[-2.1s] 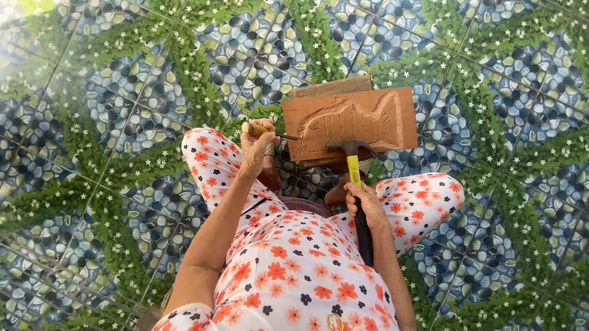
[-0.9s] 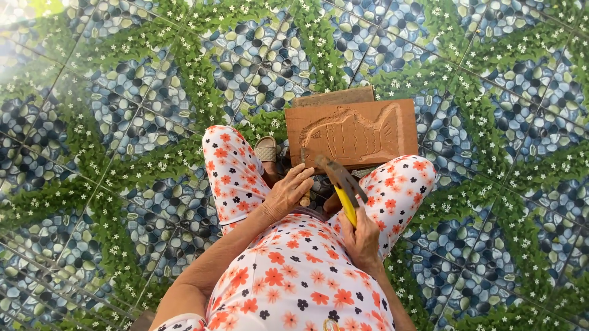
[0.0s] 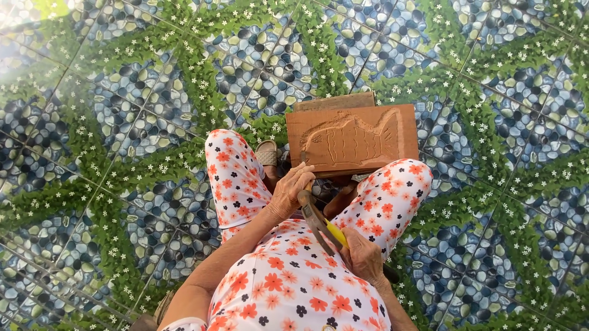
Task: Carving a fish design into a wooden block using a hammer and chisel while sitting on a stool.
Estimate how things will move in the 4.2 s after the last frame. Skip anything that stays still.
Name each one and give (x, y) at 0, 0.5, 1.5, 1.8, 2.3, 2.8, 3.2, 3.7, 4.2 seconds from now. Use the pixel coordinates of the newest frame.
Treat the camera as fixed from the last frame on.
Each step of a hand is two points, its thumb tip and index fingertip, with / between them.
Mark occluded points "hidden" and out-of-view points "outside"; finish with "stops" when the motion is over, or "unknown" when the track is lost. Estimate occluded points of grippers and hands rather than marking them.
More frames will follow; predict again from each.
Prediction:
claw hammer with yellow and black handle: (335, 235) (332, 241) (339, 227) (358, 216) (334, 222) (333, 226) (334, 227) (361, 205) (405, 203)
wooden-handled chisel: (305, 178) (306, 174) (302, 169) (302, 168) (302, 169) (302, 166) (302, 167) (299, 166) (266, 135)
left hand: (312, 184)/(313, 177) (315, 187)/(313, 175) (312, 178)/(311, 171) (307, 177)/(308, 168) (308, 170)/(310, 165) (310, 174)/(311, 166) (313, 174)/(313, 168) (302, 168)/(307, 164) (276, 131)/(279, 128)
right hand: (341, 246)/(343, 230) (335, 248)/(342, 238) (351, 240)/(348, 233) (353, 233)/(358, 233) (341, 231)/(343, 223) (352, 237)/(346, 229) (354, 234)/(347, 225) (358, 222)/(362, 237) (385, 209)/(389, 210)

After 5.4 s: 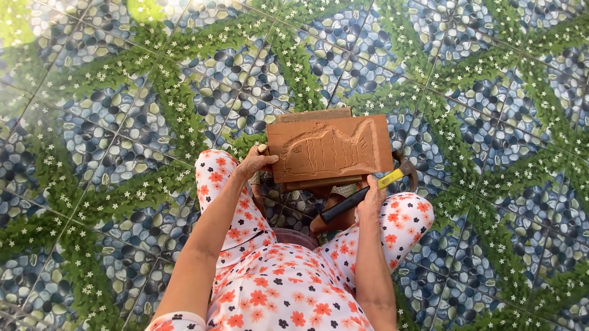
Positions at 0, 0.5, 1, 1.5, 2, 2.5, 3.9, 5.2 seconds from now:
claw hammer with yellow and black handle: (375, 187) (374, 189) (375, 191) (367, 191) (368, 202) (354, 208) (365, 200) (382, 203)
wooden-handled chisel: (263, 151) (265, 149) (268, 148) (268, 150) (268, 150) (267, 151) (267, 149) (286, 147)
wooden block with fish carving: (329, 149) (331, 149) (335, 148) (335, 148) (335, 147) (336, 149) (335, 148) (353, 149)
small wooden work stool: (318, 150) (318, 150) (318, 150) (318, 150) (318, 150) (318, 150) (318, 150) (335, 152)
left hand: (281, 157)/(280, 152) (283, 157)/(280, 150) (286, 155)/(284, 150) (287, 156)/(285, 151) (287, 156)/(285, 150) (287, 156)/(285, 151) (286, 155)/(285, 150) (304, 153)/(303, 147)
right hand: (371, 177)/(379, 178) (369, 177)/(378, 180) (368, 181)/(375, 179) (365, 177)/(368, 181) (365, 189)/(368, 194) (355, 200)/(357, 201) (358, 193)/(360, 194) (374, 193)/(379, 196)

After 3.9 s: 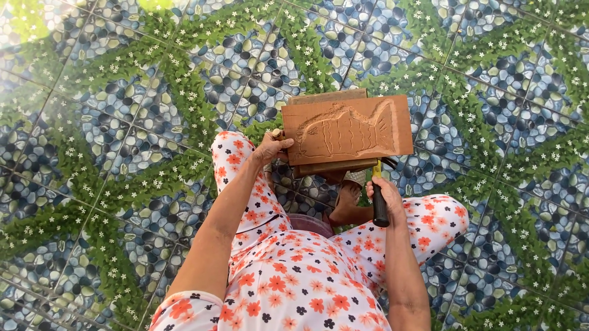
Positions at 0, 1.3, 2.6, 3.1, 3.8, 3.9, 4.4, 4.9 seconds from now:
claw hammer with yellow and black handle: (378, 184) (396, 187) (384, 185) (376, 189) stops
wooden-handled chisel: (277, 134) (297, 131) (275, 125) (312, 126) (315, 125) (318, 129) (328, 143) (324, 153)
wooden block with fish carving: (347, 131) (365, 131) stops
small wooden work stool: (332, 133) (347, 135) stops
left hand: (296, 139)/(295, 135) (315, 137)/(314, 131) (293, 124)/(292, 123) (327, 132)/(323, 119) (328, 132)/(324, 121) (330, 136)/(327, 124) (331, 148)/(333, 140) (333, 162)/(330, 149)
right hand: (371, 178)/(373, 179) (388, 178)/(393, 180) (372, 189)/(372, 201) (364, 190)/(364, 201) (362, 191)/(363, 200) (362, 190)/(363, 200) (358, 192)/(361, 201) (373, 189)/(362, 202)

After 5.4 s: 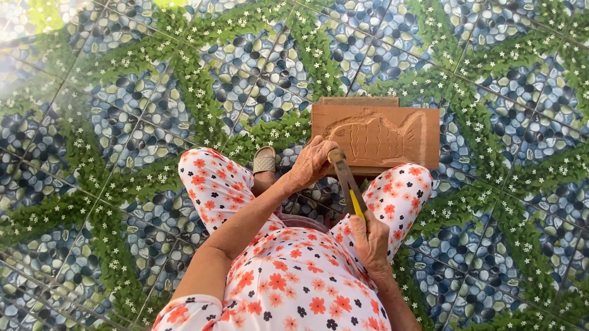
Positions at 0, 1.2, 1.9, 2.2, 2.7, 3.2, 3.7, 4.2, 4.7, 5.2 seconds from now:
claw hammer with yellow and black handle: (352, 195) (394, 210) (341, 228) (341, 228) (340, 227) (342, 236) (341, 231) (357, 230) (390, 220) (392, 222)
wooden-handled chisel: (331, 153) (321, 170) (327, 171) (326, 170) (327, 168) (326, 170) (326, 170) (323, 177) (315, 168) (303, 160)
left hand: (336, 153)/(336, 153) (325, 171)/(325, 168) (335, 173)/(334, 175) (333, 172)/(333, 174) (334, 170)/(333, 173) (335, 172)/(334, 172) (334, 169)/(333, 171) (330, 178)/(330, 175) (321, 192)/(321, 175) (304, 162)/(306, 154)
right hand: (355, 218)/(355, 217) (388, 230)/(372, 243) (352, 252)/(349, 250) (351, 250)/(345, 244) (349, 248)/(346, 239) (350, 255)/(348, 250) (346, 251)/(344, 245) (359, 252)/(349, 247) (388, 237)/(371, 242) (391, 236)/(374, 242)

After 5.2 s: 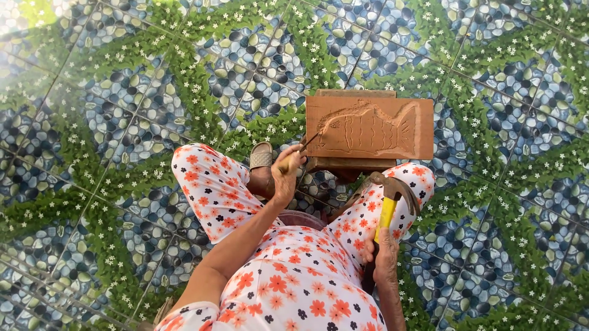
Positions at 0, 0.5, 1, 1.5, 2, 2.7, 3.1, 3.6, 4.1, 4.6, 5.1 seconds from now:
claw hammer with yellow and black handle: (387, 215) (384, 214) (384, 213) (382, 213) (383, 213) (377, 214) (377, 215) (355, 218) (337, 220) (334, 200) (342, 198)
wooden-handled chisel: (297, 154) (282, 152) (277, 149) (316, 167) (316, 167) (317, 165) (319, 165) (322, 163) (323, 161) (324, 155) (327, 156)
left hand: (298, 156)/(301, 147) (266, 145)/(280, 149) (273, 144)/(278, 146) (322, 172)/(324, 162) (321, 173)/(323, 162) (323, 168)/(325, 160) (324, 168)/(326, 161) (327, 165)/(328, 159) (331, 164)/(328, 157) (336, 154)/(327, 153) (350, 153)/(339, 161)
right hand: (386, 229)/(368, 236) (382, 228)/(365, 236) (382, 228)/(366, 235) (381, 227)/(365, 234) (381, 227)/(366, 235) (376, 231)/(361, 238) (376, 231)/(362, 239) (360, 240)/(359, 233) (344, 238)/(341, 242) (340, 224)/(338, 231) (344, 220)/(338, 231)

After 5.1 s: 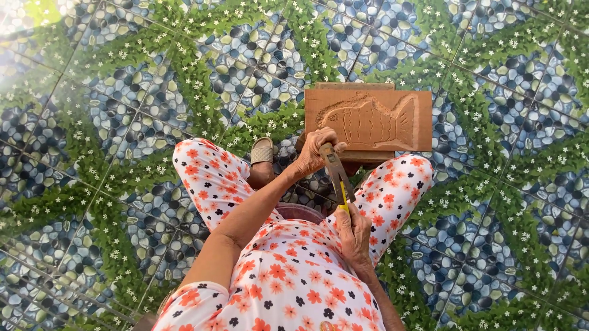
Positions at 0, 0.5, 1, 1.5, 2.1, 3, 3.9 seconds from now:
claw hammer with yellow and black handle: (341, 188) (349, 188) (360, 187) (354, 179) (373, 181) (357, 188) (345, 187)
left hand: (347, 142)/(337, 151) (348, 140)/(335, 146) (349, 142)/(338, 145) (348, 140)/(339, 143) (345, 139)/(332, 143) stops
right hand: (342, 209)/(336, 221) (348, 215)/(338, 218) (355, 211)/(344, 221) (352, 207)/(344, 220) (370, 201)/(356, 212) (354, 213)/(343, 218) (346, 212)/(337, 209)

